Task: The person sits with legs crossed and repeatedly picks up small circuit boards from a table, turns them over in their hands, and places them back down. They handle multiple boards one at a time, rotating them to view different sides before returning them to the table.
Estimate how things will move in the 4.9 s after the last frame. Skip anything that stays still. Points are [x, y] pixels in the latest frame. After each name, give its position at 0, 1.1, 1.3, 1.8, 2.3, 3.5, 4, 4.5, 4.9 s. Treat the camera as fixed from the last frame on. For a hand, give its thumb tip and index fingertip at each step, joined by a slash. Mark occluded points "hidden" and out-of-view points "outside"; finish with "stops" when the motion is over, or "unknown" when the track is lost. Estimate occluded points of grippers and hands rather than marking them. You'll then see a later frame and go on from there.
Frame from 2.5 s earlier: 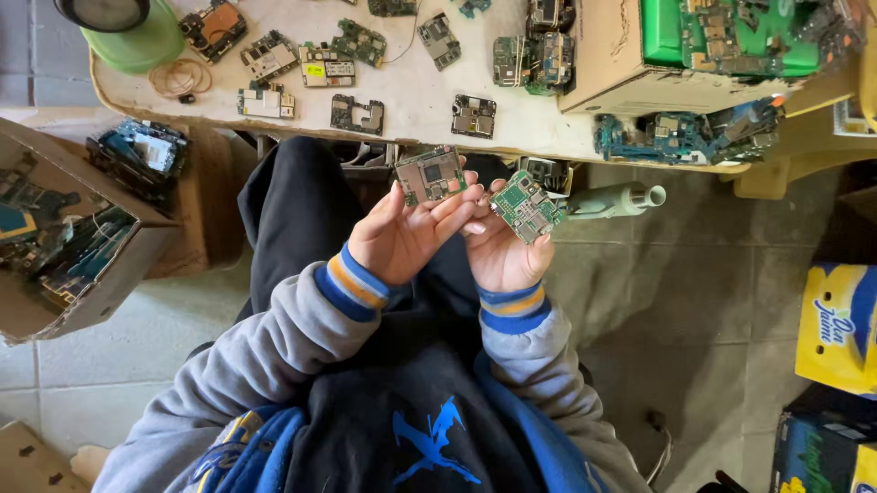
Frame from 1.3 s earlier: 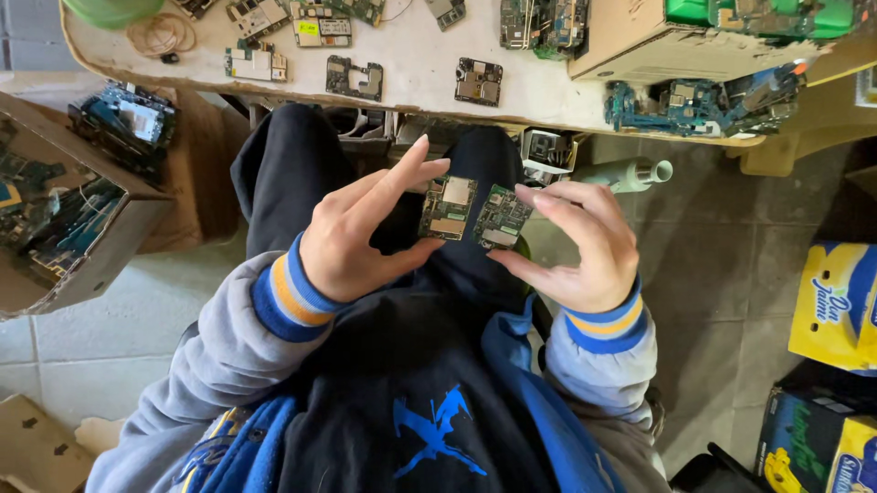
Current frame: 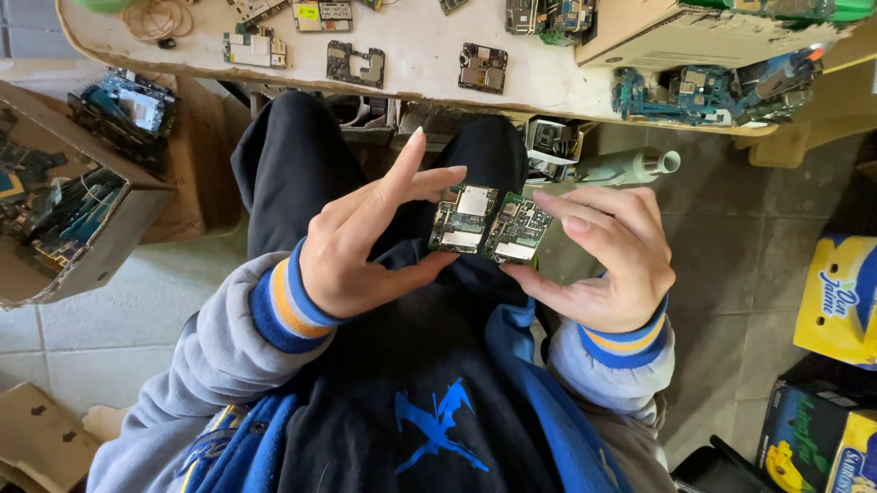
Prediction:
small green rectangular circuit board: [518, 230] [478, 228] [473, 225] [455, 185] [423, 132] [414, 56] stops
left hand: [454, 244]/[417, 143] [464, 274]/[443, 154] [462, 272]/[445, 155] [447, 208]/[452, 141] [419, 160]/[418, 80] [354, 170]/[338, 162] stops
right hand: [502, 261]/[572, 217] [471, 270]/[517, 200] [463, 276]/[496, 212] [450, 180]/[459, 168] [424, 155]/[426, 94] [409, 75]/outside [364, 6]/outside outside outside

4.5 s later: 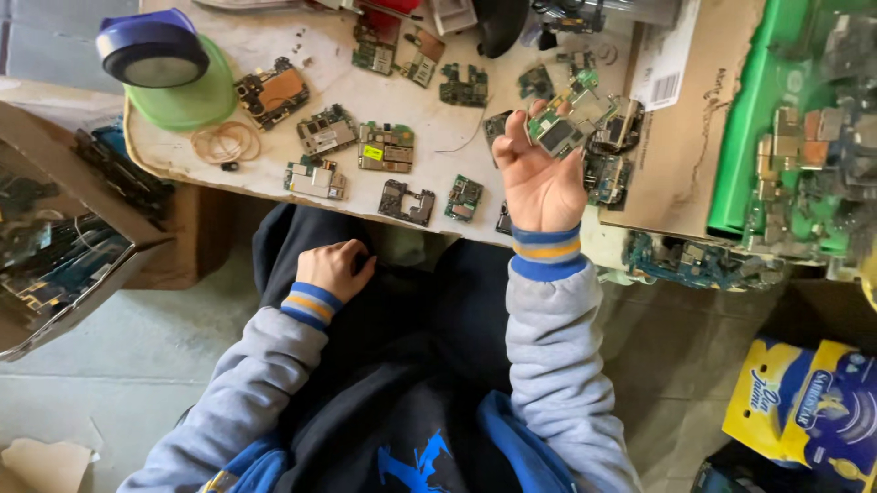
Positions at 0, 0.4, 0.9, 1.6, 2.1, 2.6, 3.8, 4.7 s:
green notched circuit board with black chip: [570, 116] [566, 160] [505, 276] [528, 285] [540, 285] [538, 301] [551, 293] [552, 292]
right hand: [573, 152]/[567, 105] [565, 196]/[576, 116] [490, 303]/[518, 247] [528, 294]/[550, 264] [543, 299]/[578, 267] [541, 322]/[594, 296] [545, 322]/[614, 329] [541, 319]/[606, 327]

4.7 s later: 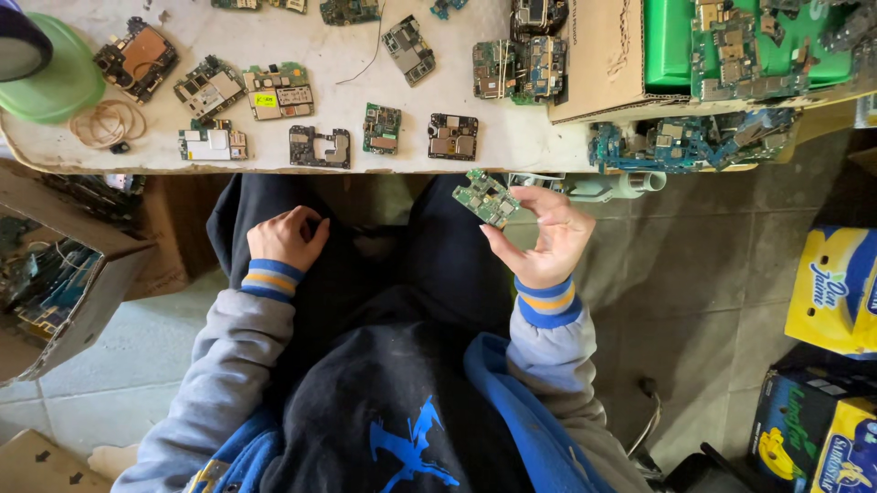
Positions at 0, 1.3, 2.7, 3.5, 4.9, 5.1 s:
green notched circuit board with black chip: [486, 199] [483, 192] [423, 242] [434, 246] [386, 228] [348, 221]
left hand: [330, 225]/[313, 222] [330, 225]/[314, 222] [403, 241]/[410, 254] [422, 279]/[422, 258] [362, 242]/[366, 245] [327, 233]/[332, 239]
right hand: [476, 230]/[543, 220] [482, 221]/[543, 184] [425, 266]/[462, 231] [423, 246]/[433, 213] [392, 246]/[399, 204] [359, 234]/[359, 194]

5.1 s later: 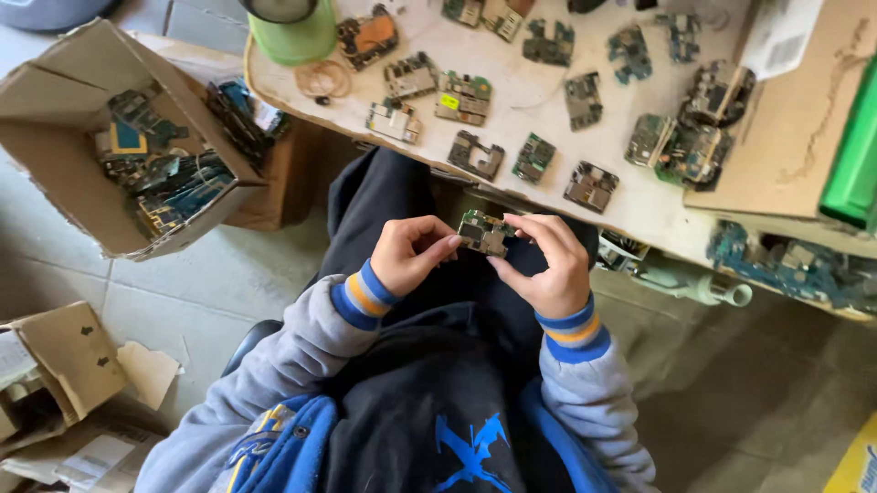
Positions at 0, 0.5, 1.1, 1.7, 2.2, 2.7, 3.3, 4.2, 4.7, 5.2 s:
green notched circuit board with black chip: [484, 234] [466, 191] [478, 196] [495, 202] [513, 214] [553, 259] [541, 286] [538, 291] [548, 304] [565, 293]
circuit board covered in grey metal shields: [410, 77] [410, 77] [410, 77] [421, 60] [435, 141] [477, 233] [484, 269] stops
left hand: [459, 238]/[459, 244] [388, 138]/[382, 109] [423, 100]/[390, 51] [421, 82]/[413, 29] [403, 140]/[438, 126] [464, 263]/[473, 200] [478, 298]/[483, 241] [475, 299]/[478, 245] [475, 298]/[481, 242] [474, 294]/[484, 239]
right hand: [490, 249]/[507, 216] [467, 205]/[489, 171] [479, 211]/[505, 181] [499, 213]/[523, 189] [512, 236]/[547, 206] [551, 284]/[592, 256] [542, 311]/[581, 279] [538, 314]/[576, 284] [545, 328]/[582, 288] [585, 317]/[585, 262]

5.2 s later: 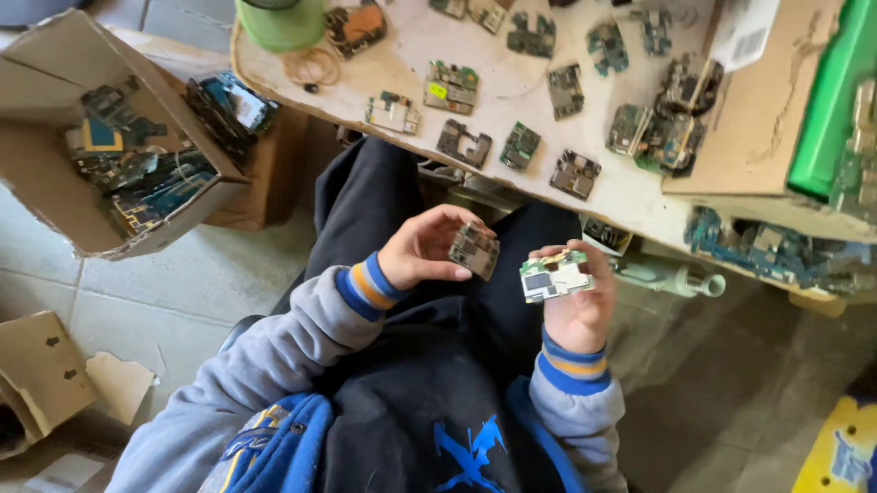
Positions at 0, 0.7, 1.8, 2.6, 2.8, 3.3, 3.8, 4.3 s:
green notched circuit board with black chip: [555, 275] [438, 192] [461, 106] [435, 41] stops
circuit board covered in grey metal shields: [474, 251] [413, 193] [406, 86] [393, 67] stops
green circuit board with tan shields and white sticker: [449, 5] [449, 5] [449, 5] outside outside [499, 12] [482, 154] [516, 214]
left hand: [468, 278]/[476, 224] [430, 216]/[424, 160] [421, 125]/[411, 53] [400, 85]/[379, 27] [401, 83]/[377, 30] [399, 101]/[389, 50] [455, 166]/[459, 167] [479, 215]/[489, 213]
right hand: [576, 295]/[573, 244] [426, 213]/[438, 160] [461, 126]/[472, 75] [444, 13]/outside outside outside/[524, 3] [510, 161]/[513, 139] [506, 245]/[549, 183]

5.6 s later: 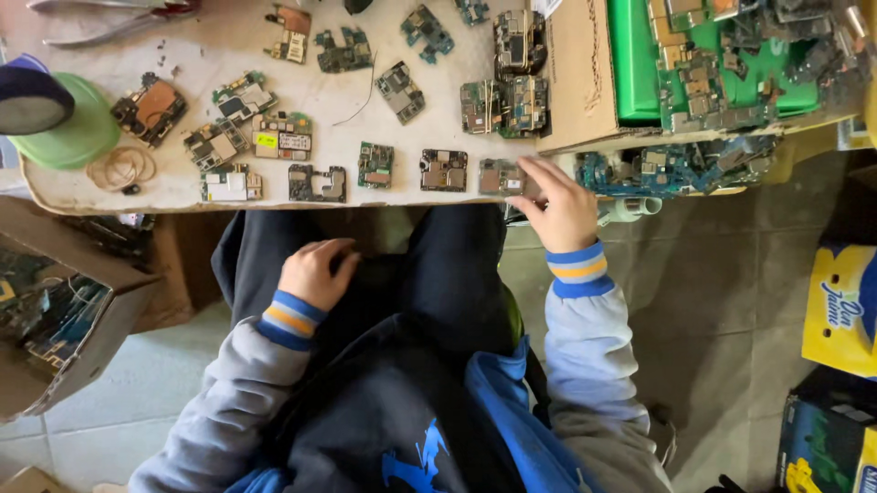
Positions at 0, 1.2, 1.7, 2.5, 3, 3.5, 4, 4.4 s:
U-shaped circuit board with copper-toned shield: [288, 34] [291, 48] [457, 171] [424, 254] [435, 268] [433, 271] [430, 257] [443, 237]
left hand: [358, 261]/[358, 246] [337, 258]/[330, 238] [339, 261]/[332, 241] [408, 259]/[410, 256] [411, 271]/[417, 263] [409, 272]/[413, 264] [415, 263]/[414, 253] [429, 242]/[429, 234]
right hand: [509, 198]/[520, 163] [291, 74]/[285, 17] [493, 173]/[434, 141] [451, 272]/[468, 221] [441, 285]/[456, 244] [437, 294]/[455, 247] [440, 268]/[452, 226] [452, 247]/[452, 221]

